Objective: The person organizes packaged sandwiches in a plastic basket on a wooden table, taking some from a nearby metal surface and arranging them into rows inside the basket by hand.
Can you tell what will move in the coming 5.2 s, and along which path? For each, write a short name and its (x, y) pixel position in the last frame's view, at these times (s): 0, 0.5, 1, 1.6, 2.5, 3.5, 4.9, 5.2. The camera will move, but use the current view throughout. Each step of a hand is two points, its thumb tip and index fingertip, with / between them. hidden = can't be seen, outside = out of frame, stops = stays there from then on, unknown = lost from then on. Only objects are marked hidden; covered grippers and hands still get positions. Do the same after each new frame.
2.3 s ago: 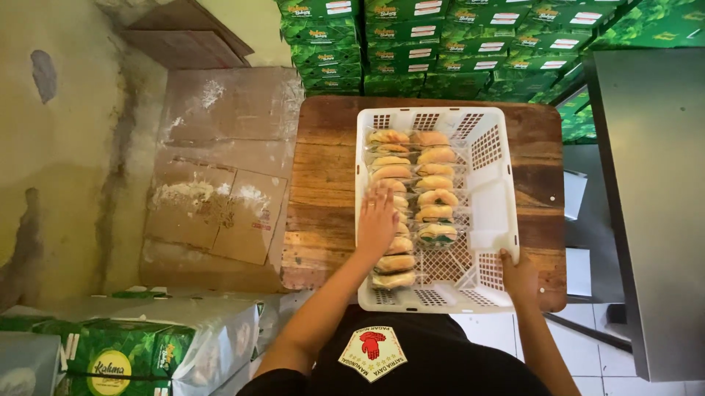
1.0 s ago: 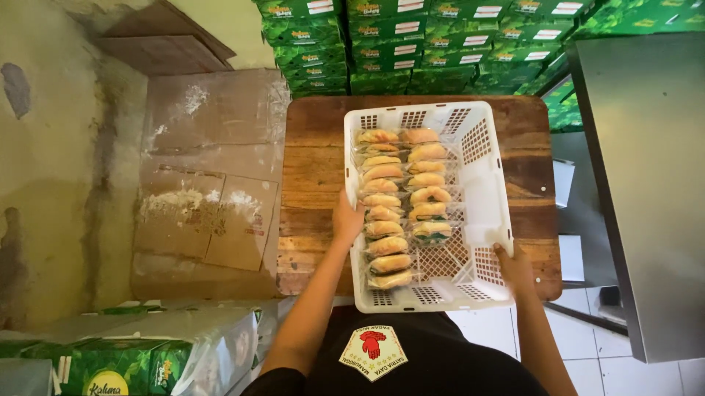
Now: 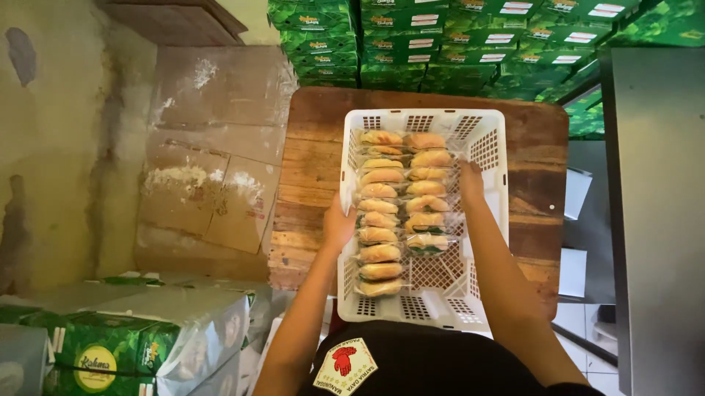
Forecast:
packaged sandwich bun: hidden hidden hidden outside outside (696, 203) (460, 267) (436, 251)
left hand: (354, 208)/(345, 193) (353, 207)/(343, 191) (351, 204)/(343, 191) (351, 203)/(344, 192) (346, 204)/(332, 186) (418, 246)/(416, 229) (400, 272)/(407, 262) (407, 281)/(414, 274)
right hand: (465, 159)/(468, 160) (460, 155)/(450, 159) (455, 181)/(453, 181) (458, 212)/(459, 212) (502, 296)/(484, 278) outside (479, 273)/(480, 269) (453, 251)/(452, 247)

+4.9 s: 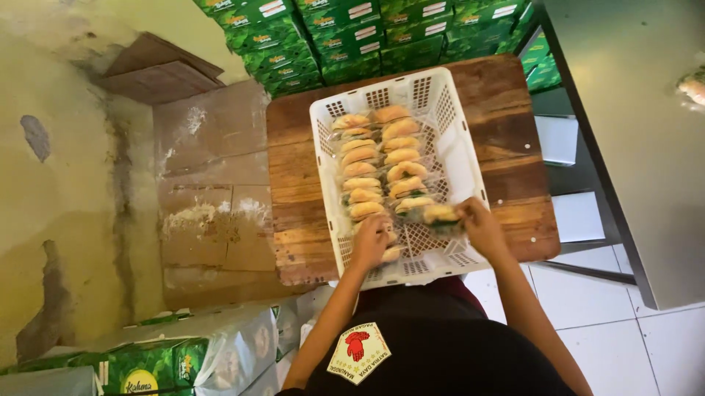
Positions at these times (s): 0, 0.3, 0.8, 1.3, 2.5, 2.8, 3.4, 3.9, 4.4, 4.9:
packaged sandwich bun: (441, 216) (421, 210) (416, 217) (411, 215) (411, 213) (412, 213) (404, 222) (403, 220) (411, 218) (410, 225)
packaged sandwich bun: (694, 88) (694, 88) (694, 88) (694, 88) (694, 88) (694, 88) (694, 88) (683, 90) (652, 148) (633, 163)
left hand: (387, 234)/(391, 223) (396, 240)/(401, 233) (432, 250)/(426, 237) (433, 248)/(421, 233) (430, 235)/(418, 228) (429, 235)/(419, 229) (423, 237)/(411, 236) (420, 241)/(407, 236) (419, 243)/(416, 231) (401, 230)/(395, 215)
right hand: (457, 214)/(457, 211) (435, 205)/(433, 202) (432, 212)/(433, 194) (423, 199)/(416, 188) (391, 120)/(389, 118) (388, 108)/(387, 104) (633, 54)/(633, 50) (682, 88)/(683, 80) (643, 157)/(667, 146) (622, 163)/(634, 169)

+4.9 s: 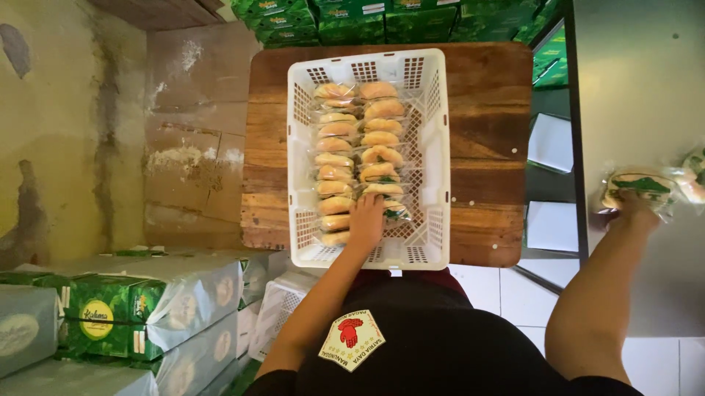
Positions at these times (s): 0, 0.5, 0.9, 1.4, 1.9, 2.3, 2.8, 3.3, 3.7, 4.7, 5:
packaged sandwich bun: (639, 189) (597, 231) (527, 251) (509, 240) (476, 219) (429, 206) (397, 228) (407, 237) (397, 219) stops
packaged sandwich bun: (693, 176) (693, 176) (693, 176) (693, 176) (693, 176) (693, 176) (693, 176) outside outside (565, 204) (436, 224)
left hand: (382, 213)/(379, 197) (393, 210)/(386, 193) (396, 176)/(392, 167) (394, 144)/(390, 142) (391, 126)/(389, 111) (403, 144)/(407, 133) (390, 242)/(398, 225) (406, 254)/(394, 247) (402, 234)/(391, 225) (392, 220)/(390, 205) (391, 219)/(389, 206)
right hand: (628, 187)/(639, 196) (582, 234)/(600, 233) (522, 259)/(533, 252) (497, 248)/(517, 238) (462, 237)/(484, 222) (426, 227)/(443, 208) (435, 225)/(441, 206) (675, 186)/(685, 189) (700, 163)/outside (577, 225)/(565, 205) (460, 241)/(447, 229)

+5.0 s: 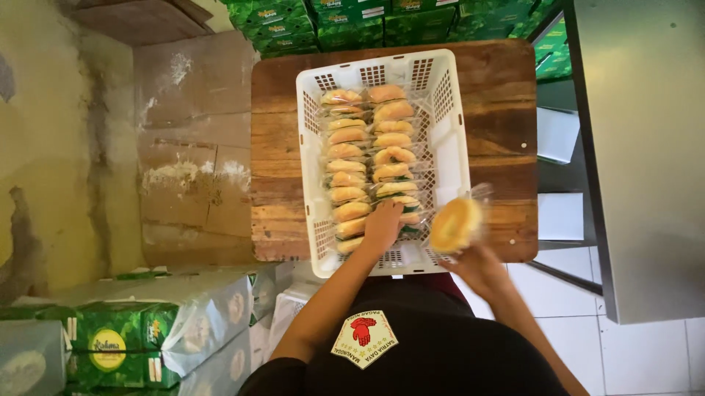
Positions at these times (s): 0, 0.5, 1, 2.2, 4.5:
packaged sandwich bun: (405, 219) (403, 221) (401, 222) (406, 216) (389, 217)
packaged sandwich bun: (456, 224) (409, 220) (413, 238) (411, 231) (388, 229)
packaged sandwich bun: hidden hidden hidden (678, 125) (640, 200)
left hand: (402, 222)/(399, 209) (413, 233)/(415, 214) (409, 244)/(416, 226) (398, 235)/(406, 213) (412, 256)/(410, 252)
right hand: (478, 240)/(463, 229) (406, 247)/(420, 238) (434, 243)/(440, 231) (418, 240)/(426, 232) (641, 197)/(631, 207)

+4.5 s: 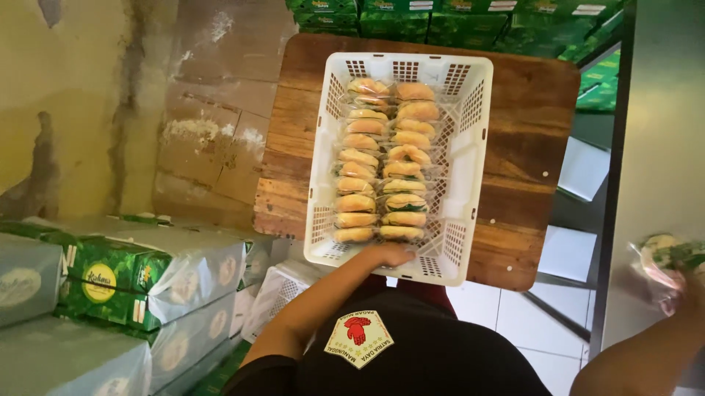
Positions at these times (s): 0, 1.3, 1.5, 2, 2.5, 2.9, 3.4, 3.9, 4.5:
packaged sandwich bun: (670, 260) (384, 240) (388, 244) (389, 245) (384, 242) (385, 240) (388, 242) (393, 239) (402, 238)
left hand: (416, 257)/(414, 254) (372, 248)/(389, 232) (365, 235)/(371, 225) (359, 235)/(359, 222) (366, 238)/(368, 226) (362, 230)/(365, 215) (354, 229)/(358, 210) (357, 234)/(360, 213) (360, 199)/(359, 174)
right hand: (671, 259)/(656, 267) (392, 247)/(388, 237) (400, 248)/(395, 236) (402, 247)/(396, 242) (396, 248)/(391, 241) (399, 246)/(396, 239) (400, 244)/(398, 222) (401, 242)/(403, 224) (404, 196)/(405, 175)

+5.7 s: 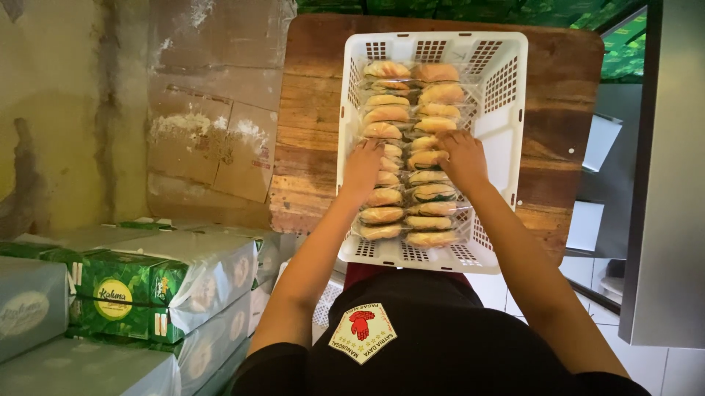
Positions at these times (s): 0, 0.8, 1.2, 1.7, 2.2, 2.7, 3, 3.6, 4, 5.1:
left hand: (378, 168)/(383, 147) (385, 128)/(388, 112) (388, 134)/(390, 113) (383, 130)/(387, 107) (385, 131)/(390, 118) (353, 158)/(337, 148) (350, 153)/(340, 147) (350, 150)/(344, 157) (348, 153)/(342, 157) (348, 157)/(341, 143)
right hand: (438, 161)/(437, 139) (440, 133)/(449, 107) (444, 130)/(447, 111) (451, 129)/(448, 112) (455, 108)/(450, 94) (449, 91)/(446, 78) (457, 93)/(445, 78) (444, 145)/(441, 130) (437, 166)/(433, 147) (430, 228)/(426, 213)

